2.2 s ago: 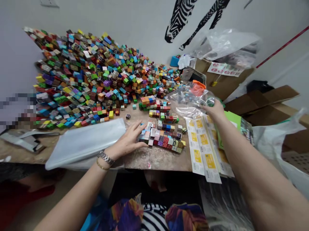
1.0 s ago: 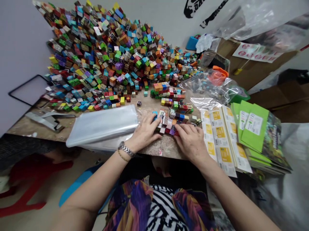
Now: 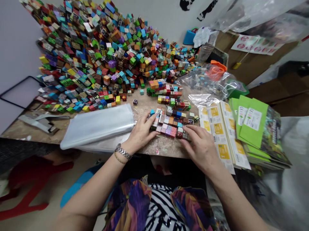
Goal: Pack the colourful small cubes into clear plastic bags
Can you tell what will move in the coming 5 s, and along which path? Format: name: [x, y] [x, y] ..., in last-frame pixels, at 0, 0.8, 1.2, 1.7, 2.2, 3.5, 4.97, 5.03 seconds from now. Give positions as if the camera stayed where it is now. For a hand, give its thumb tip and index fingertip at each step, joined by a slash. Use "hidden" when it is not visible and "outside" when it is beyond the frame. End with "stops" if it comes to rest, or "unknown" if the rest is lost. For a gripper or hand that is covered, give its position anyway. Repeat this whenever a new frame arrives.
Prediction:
pink, red and olive cube slab: [172, 131] [177, 130] [165, 126] [159, 125] [159, 124] [167, 127] [161, 126] [161, 126]
long blue, orange and brown cube row: [174, 121] [175, 121] hidden hidden hidden [168, 120] [162, 120] [162, 120]
short grey-white cube piece: hidden hidden hidden hidden [159, 125] [157, 141] stops
left hand: [158, 131]/[157, 114] [159, 128]/[157, 113] [155, 126]/[155, 111] [155, 126]/[157, 117] [155, 126]/[157, 117] [158, 118]/[157, 109] [152, 115]/[153, 107] [152, 115]/[153, 108]
right hand: [182, 138]/[182, 128] [188, 130]/[185, 126] [165, 125]/[162, 115] [162, 123]/[160, 115] [165, 128]/[163, 118] [174, 117]/[174, 111] [168, 122]/[165, 120] [167, 121]/[165, 120]

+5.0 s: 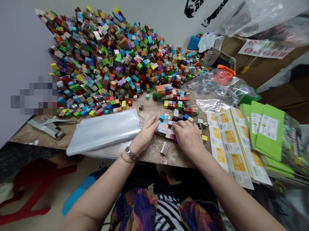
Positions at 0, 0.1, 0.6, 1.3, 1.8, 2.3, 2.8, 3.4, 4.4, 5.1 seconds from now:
pink, red and olive cube slab: [171, 135] [172, 135] [173, 136] [175, 139] [175, 139] [175, 139] [175, 139] [175, 139] [187, 139] [184, 138]
long blue, orange and brown cube row: [169, 126] [169, 127] [165, 127] [164, 129] [167, 126] [168, 126] [169, 125] [169, 126] [184, 128] [183, 126]
left hand: [159, 121]/[159, 113] [159, 122]/[159, 113] [162, 126]/[165, 116] [167, 135]/[164, 121] [164, 132]/[166, 127] [166, 131]/[165, 126] [163, 127]/[164, 127] [160, 125]/[162, 124] [159, 118]/[161, 113] [160, 124]/[162, 117]
right hand: [175, 128]/[172, 126] [175, 128]/[172, 126] [165, 131]/[165, 125] [164, 119]/[163, 118] [173, 125]/[170, 121] [173, 125]/[171, 123] [173, 127]/[171, 126] [174, 128]/[171, 122] [204, 139]/[202, 132] [202, 139]/[203, 132]

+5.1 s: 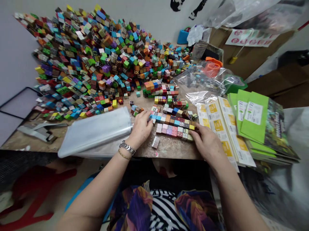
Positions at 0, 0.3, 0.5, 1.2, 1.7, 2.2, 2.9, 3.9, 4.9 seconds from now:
long blue, orange and brown cube row: [173, 120] [172, 119] [172, 120] [171, 118] [170, 118] [165, 117] [161, 118] stops
left hand: [150, 120]/[153, 113] [151, 119]/[155, 114] [151, 118]/[154, 115] [149, 121]/[151, 115] [151, 120]/[153, 116] [153, 121]/[156, 116] [146, 116]/[149, 108] [146, 117]/[145, 107] [149, 122]/[154, 120]
right hand: [191, 130]/[192, 124] [191, 127]/[190, 122] [190, 126]/[190, 122] [189, 122]/[188, 118] [190, 116]/[186, 112] [170, 111]/[166, 107] [170, 111]/[168, 108] [170, 107]/[168, 106] [155, 111]/[146, 110]

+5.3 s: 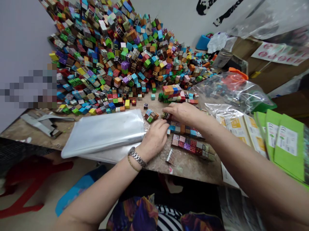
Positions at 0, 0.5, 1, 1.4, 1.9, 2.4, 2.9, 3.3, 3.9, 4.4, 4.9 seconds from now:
long blue, orange and brown cube row: [183, 130] [173, 131] [169, 131] [170, 131] [171, 129] [187, 128] [188, 129] [189, 129] [189, 129] [174, 125] [175, 126]
left hand: [165, 130]/[171, 126] [159, 126]/[162, 115] [159, 128]/[162, 113] [159, 128]/[163, 112] [158, 129]/[165, 114] [159, 130]/[170, 120] stops
right hand: [172, 114]/[166, 113] [173, 121]/[159, 118] [169, 123]/[160, 115] [169, 124]/[158, 115] [174, 127]/[170, 125] [170, 138]/[168, 132] [167, 138]/[167, 132] [165, 139]/[166, 134] [167, 137]/[169, 138] [177, 124]/[182, 126] [178, 129]/[177, 128]

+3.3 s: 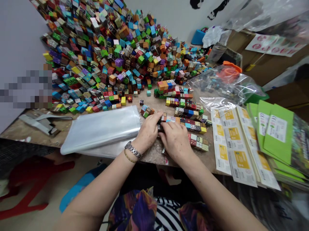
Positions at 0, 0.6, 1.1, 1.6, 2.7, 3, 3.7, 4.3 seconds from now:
long blue, orange and brown cube row: [182, 123] [182, 122] [169, 120] [169, 120] [180, 123] stops
right hand: [160, 132]/[161, 129] [162, 131]/[164, 131] [171, 117]/[176, 120] [173, 122]/[172, 122] [195, 132]/[188, 125] [215, 140]/[206, 131] [209, 137]/[199, 128] [202, 136]/[192, 127]

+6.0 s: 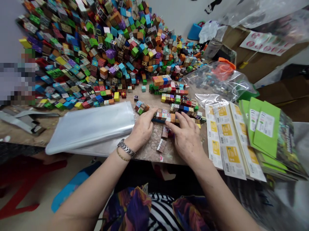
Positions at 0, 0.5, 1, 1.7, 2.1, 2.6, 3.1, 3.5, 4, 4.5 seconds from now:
long blue, orange and brown cube row: [171, 118] [172, 119] [177, 120] [178, 119] [176, 119] [177, 120] [176, 119] [176, 119] [166, 117] [165, 119]
yellow, purple and green cube row: [173, 98] [173, 98] [173, 98] [173, 98] [173, 98] [171, 98] [165, 98] [165, 93] [173, 113] [170, 115]
right hand: [176, 129]/[165, 123] [169, 130]/[160, 124] [162, 130]/[154, 123] [197, 115]/[193, 110] [184, 110]/[181, 107] [179, 102]/[176, 100] [167, 100]/[169, 98] [168, 96]/[167, 91] [180, 118]/[177, 116] [177, 119]/[174, 115]

